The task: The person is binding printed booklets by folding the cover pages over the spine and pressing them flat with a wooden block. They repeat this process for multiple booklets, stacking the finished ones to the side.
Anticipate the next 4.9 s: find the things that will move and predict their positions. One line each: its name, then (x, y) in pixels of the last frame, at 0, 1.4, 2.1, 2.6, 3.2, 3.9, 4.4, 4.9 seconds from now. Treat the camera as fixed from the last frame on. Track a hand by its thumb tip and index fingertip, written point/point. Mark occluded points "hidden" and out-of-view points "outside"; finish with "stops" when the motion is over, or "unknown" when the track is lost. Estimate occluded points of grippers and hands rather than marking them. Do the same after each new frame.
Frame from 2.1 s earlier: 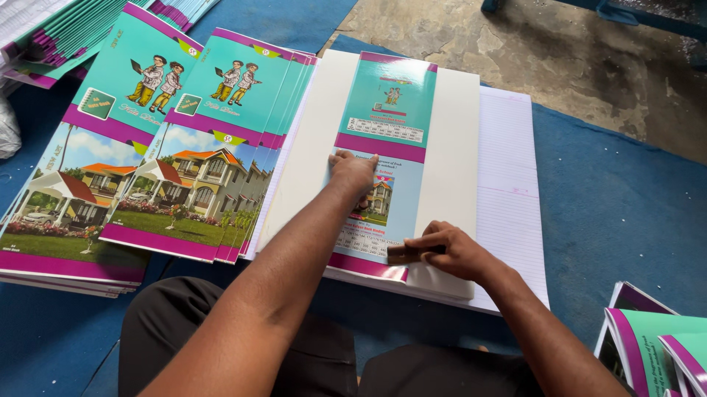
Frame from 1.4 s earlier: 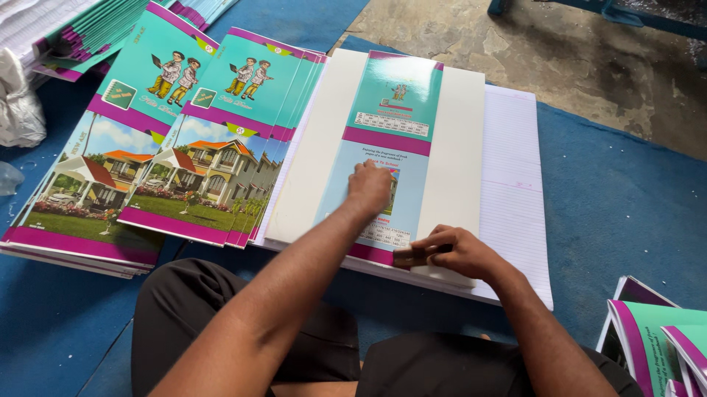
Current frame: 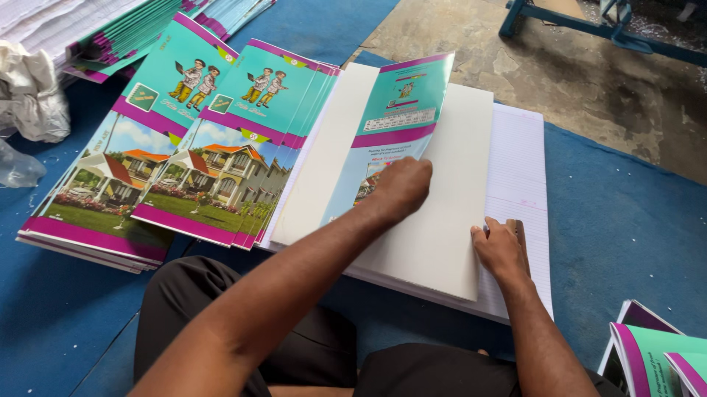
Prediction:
teal and purple printed cover sheet: (389, 149) (254, 132) (250, 138) (248, 133) stops
teal and purple cover sheet with white reverse: hidden (388, 179) (389, 174) (393, 173) (414, 179) (413, 170) (441, 160) (408, 147)
left hand: (417, 174)/(420, 176) (207, 132)/(204, 100) (195, 157)/(192, 126) (279, 148)/(276, 135) (325, 176)/(323, 165) (345, 184)/(345, 174) (377, 168)/(361, 178) (370, 155)/(371, 164)
right hand: (475, 230)/(489, 222) (477, 231)/(482, 225) (452, 224)/(486, 223) (475, 211)/(482, 201) (500, 213)/(511, 200) (506, 180)/(505, 164) (421, 184)/(425, 159) (374, 177)/(374, 166)

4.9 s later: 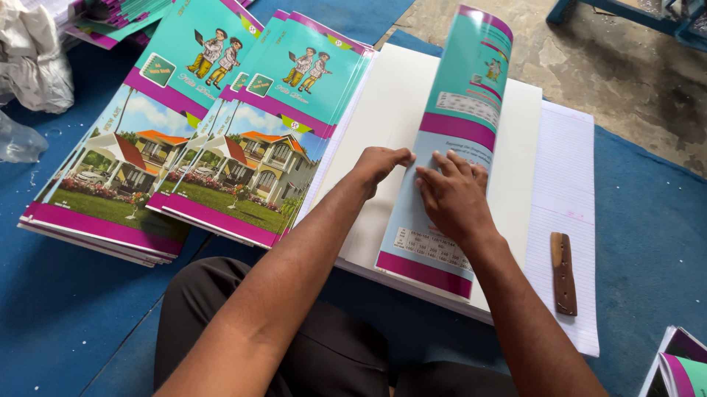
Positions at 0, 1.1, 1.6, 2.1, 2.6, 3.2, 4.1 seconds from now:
teal and purple cover sheet with white reverse: (453, 149) (439, 156) stops
left hand: (413, 157)/(410, 165) (381, 164)/(381, 161) (380, 165)/(378, 160) (388, 159)/(392, 159) (417, 200)/(410, 165) (420, 230)/(434, 157) (422, 229)/(433, 159)
right hand: (421, 184)/(420, 171) (426, 171)/(456, 137) (419, 173)/(450, 138) (419, 175)/(448, 140) (422, 173)/(444, 141) (424, 174)/(446, 145) (515, 205)/(526, 192)

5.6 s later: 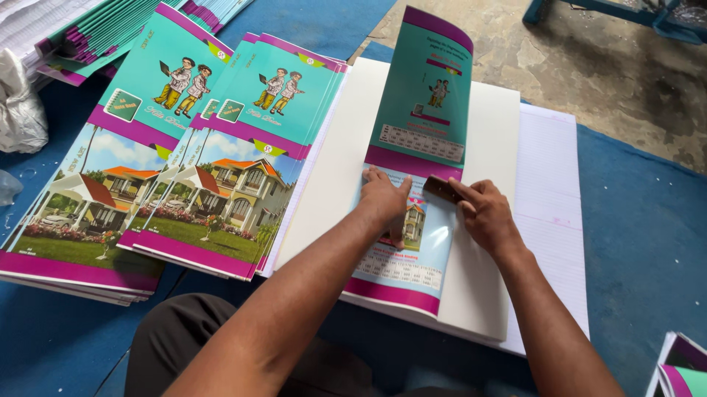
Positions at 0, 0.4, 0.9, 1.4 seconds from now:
brown wooden block: (450, 193) (454, 147) (464, 103) (475, 84)
right hand: (460, 206)/(450, 181) (465, 162)/(456, 140) (473, 120)/(471, 98) (479, 98)/(481, 77)

